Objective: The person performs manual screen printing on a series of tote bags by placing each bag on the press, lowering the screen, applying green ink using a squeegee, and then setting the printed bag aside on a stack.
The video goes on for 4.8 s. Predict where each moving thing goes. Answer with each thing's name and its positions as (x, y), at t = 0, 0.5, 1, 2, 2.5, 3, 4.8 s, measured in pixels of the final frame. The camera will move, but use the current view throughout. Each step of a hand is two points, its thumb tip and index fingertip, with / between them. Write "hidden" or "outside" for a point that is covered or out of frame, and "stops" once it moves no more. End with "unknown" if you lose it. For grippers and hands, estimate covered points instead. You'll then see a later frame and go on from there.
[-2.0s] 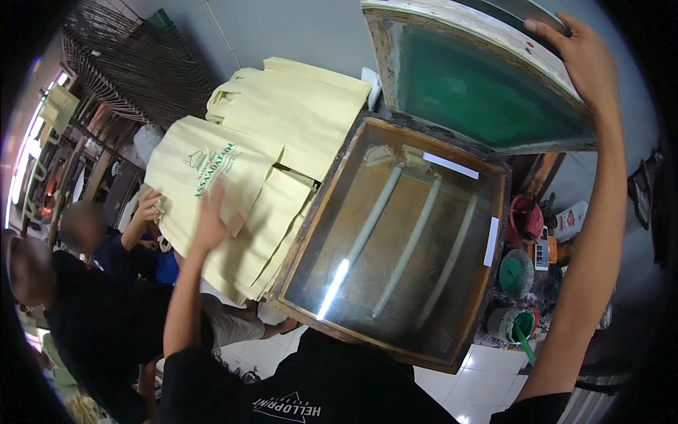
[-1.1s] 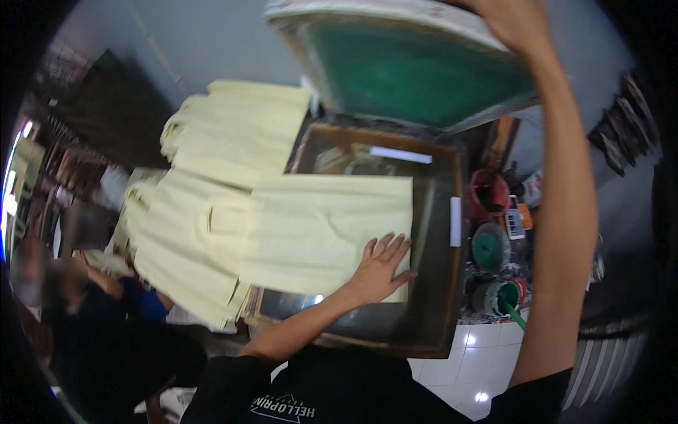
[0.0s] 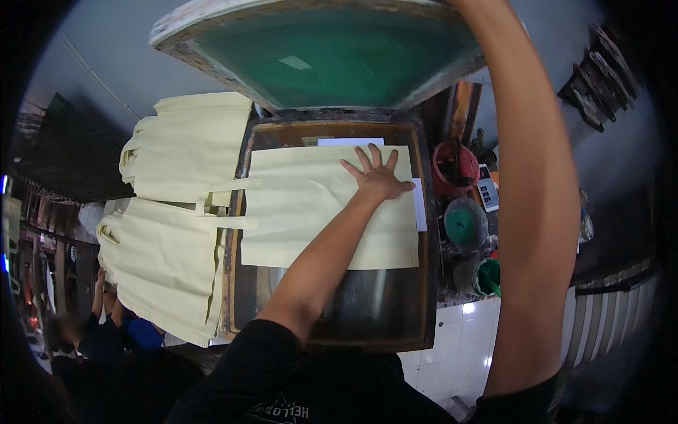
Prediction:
screen printing frame with green mesh: (323, 58) (300, 198) (321, 208) (322, 207) (322, 207) (322, 207) hidden
metal-handled squeegee: hidden (305, 188) (316, 270) (318, 146) (322, 219) (326, 272) hidden
pale yellow tote bag: (331, 207) (254, 190) (254, 190) (254, 190) (254, 190) (254, 190) (151, 259)
left hand: (415, 188)/(391, 152) (298, 270)/(313, 266) (319, 305)/(326, 307) (297, 146)/(295, 135) (296, 221)/(293, 215) (297, 301)/(259, 258) (185, 296)/(186, 296)
right hand: outside (348, 212)/(388, 203) (336, 274)/(362, 268) (330, 153)/(356, 136) (336, 229)/(366, 212) (355, 284)/(364, 274) unknown

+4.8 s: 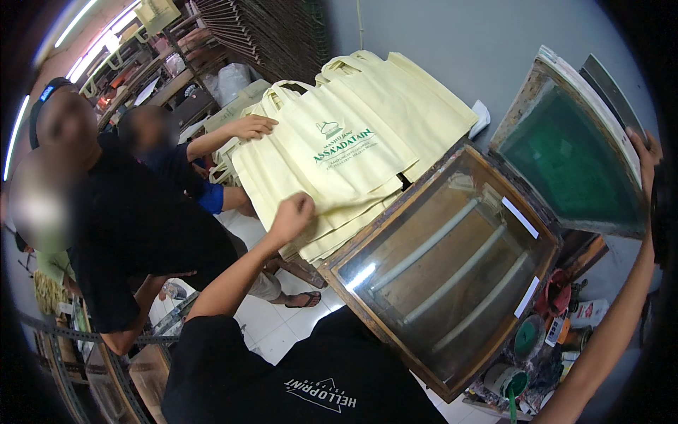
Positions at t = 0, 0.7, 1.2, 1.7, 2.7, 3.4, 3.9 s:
screen printing frame with green mesh: hidden (575, 153) (557, 152) (533, 187) (481, 248) stops
metal-handled squeegee: hidden (625, 117) hidden hidden (460, 284) (505, 195) (501, 201)
pale yellow tote bag: (323, 154) (242, 88) hidden hidden hidden hidden hidden
pale yellow tote bag: (344, 225) (406, 234) (451, 245) (456, 248) (429, 198) stops
left hand: (311, 205)/(308, 206) (449, 306)/(454, 293) (512, 281)/(518, 243) (521, 285)/(525, 243) (421, 302)/(414, 314) (415, 302)/(419, 310) (487, 190)/(486, 181)

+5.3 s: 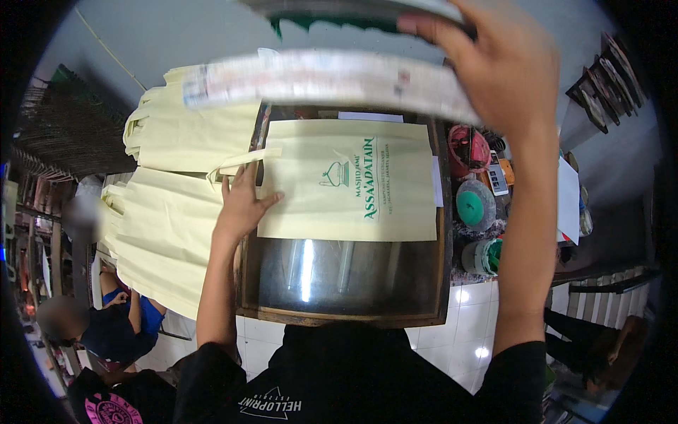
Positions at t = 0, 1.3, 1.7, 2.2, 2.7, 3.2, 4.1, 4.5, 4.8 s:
screen printing frame with green mesh: (334, 76) (392, 25) (380, 36) (361, 38) (360, 39) (364, 56) (362, 179) (358, 173) (358, 173)
metal-handled squeegee: (355, 11) outside hidden hidden hidden hidden (352, 146) (351, 102) (349, 119)
pale yellow tote bag: (350, 180) (101, 266) (101, 266) (101, 266) (101, 266) (101, 266) hidden hidden hidden
pale yellow tote bag: (164, 235) (186, 230) (280, 210) (339, 188) (348, 184) (349, 179) (273, 174) stops
left hand: (282, 197)/(250, 158) (194, 250)/(202, 244) (376, 255)/(362, 218) (424, 176)/(406, 141) (433, 170)/(412, 135) (433, 145)/(409, 115) (344, 277)/(349, 285) (341, 271)/(355, 267) (328, 117)/(325, 105)
right hand: (429, 36)/(447, 28) outside outside outside outside outside/(441, 1) (365, 156)/(387, 147) (360, 110)/(383, 99) (356, 133)/(382, 120)

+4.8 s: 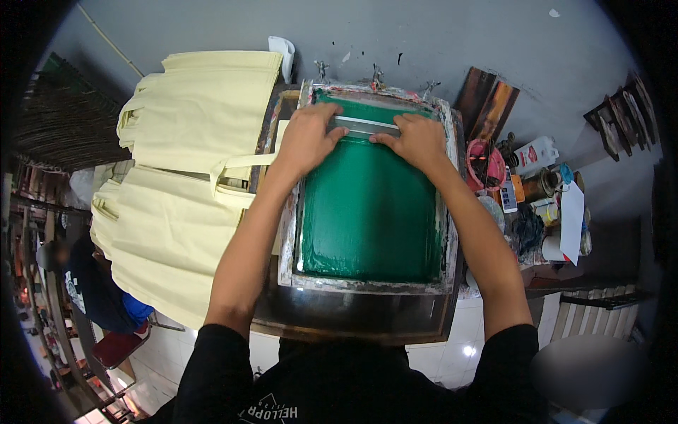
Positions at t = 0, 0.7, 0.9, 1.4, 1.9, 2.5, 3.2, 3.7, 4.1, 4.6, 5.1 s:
screen printing frame with green mesh: (371, 189) (371, 189) (371, 189) (363, 91) (431, 43) (425, 41) (430, 43) (425, 46) (432, 45) (403, 44) (417, 46)
metal-handled squeegee: (366, 126) (354, 263) (355, 260) (440, 19) hidden hidden hidden hidden hidden hidden hidden
pale yellow tote bag: (280, 143) (280, 143) (280, 143) (363, 195) (298, 186) (123, 212) (123, 212) (123, 212) (123, 212) hidden hidden
pale yellow tote bag: (164, 238) (164, 238) (164, 238) (164, 238) (164, 238) (164, 238) (184, 241) (177, 239) (170, 230) (334, 217) (354, 195)
left hand: (344, 124)/(341, 109) (329, 268)/(326, 253) (318, 287)/(294, 238) (288, 201)/(246, 147) (202, 172)/(192, 173) (228, 276)/(218, 244) (248, 263)/(239, 239) (228, 277)/(224, 266) (209, 250)/(217, 252) (418, 216)/(416, 182) (440, 178)/(420, 140)
right hand: (371, 142)/(400, 128) (369, 268)/(395, 259) (383, 274)/(396, 266) (496, 58)/(521, 38) outside outside outside outside outside outside outside

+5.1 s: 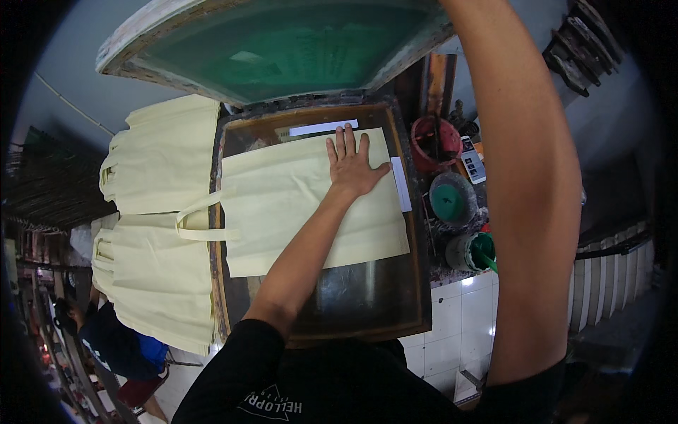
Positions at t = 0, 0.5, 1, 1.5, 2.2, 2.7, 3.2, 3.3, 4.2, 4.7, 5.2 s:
screen printing frame with green mesh: (288, 51) (284, 51) (299, 114) (309, 197) (310, 193) (310, 193) (310, 193) (310, 193) (287, 63) (298, 45) (310, 43)
metal-handled squeegee: hidden hidden (261, 39) (303, 264) (295, 113) (296, 149) (303, 248) (305, 267) hidden hidden hidden
pale yellow tote bag: (315, 204) (277, 206) (233, 210) (233, 210) (233, 210) (233, 210) (233, 210) (233, 210) (305, 200) (165, 234) (83, 333)
right hand: outside outside (308, 38)/(352, 23) (321, 271)/(349, 260) (303, 121)/(329, 105) (306, 161)/(336, 143) (320, 256)/(347, 238) (327, 272)/(348, 257) outside outside outside

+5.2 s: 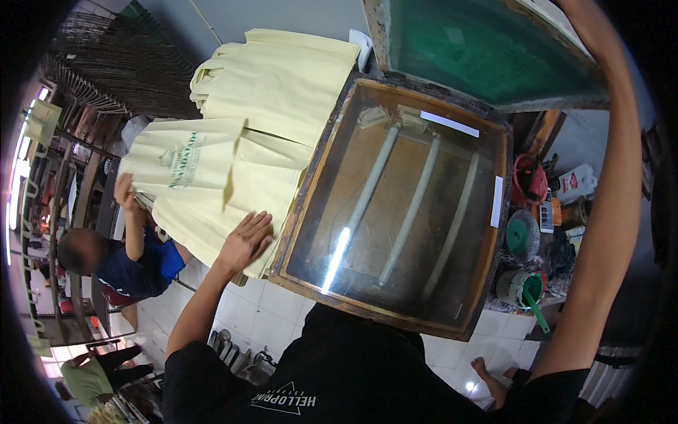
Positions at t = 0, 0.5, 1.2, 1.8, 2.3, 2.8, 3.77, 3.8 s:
screen printing frame with green mesh: (485, 51) (488, 54) (486, 51) (473, 52) (478, 52) (476, 71) (427, 175) (426, 175)
metal-handled squeegee: hidden hidden hidden hidden hidden (489, 28) (399, 233) (400, 223)
pale yellow tote bag: (233, 210) (229, 187) (379, 193) (421, 183) (420, 182) (348, 157) stops
left hand: (271, 244)/(271, 224) (278, 235)/(269, 214) (432, 264)/(438, 227) (488, 187)/(475, 148) (492, 187)/(478, 147) (497, 151)/(484, 129) (386, 270)/(386, 271) (386, 271)/(386, 272)
right hand: outside outside outside outside outside (528, 45)/(534, 44) (421, 241)/(436, 241) (422, 235)/(437, 235)

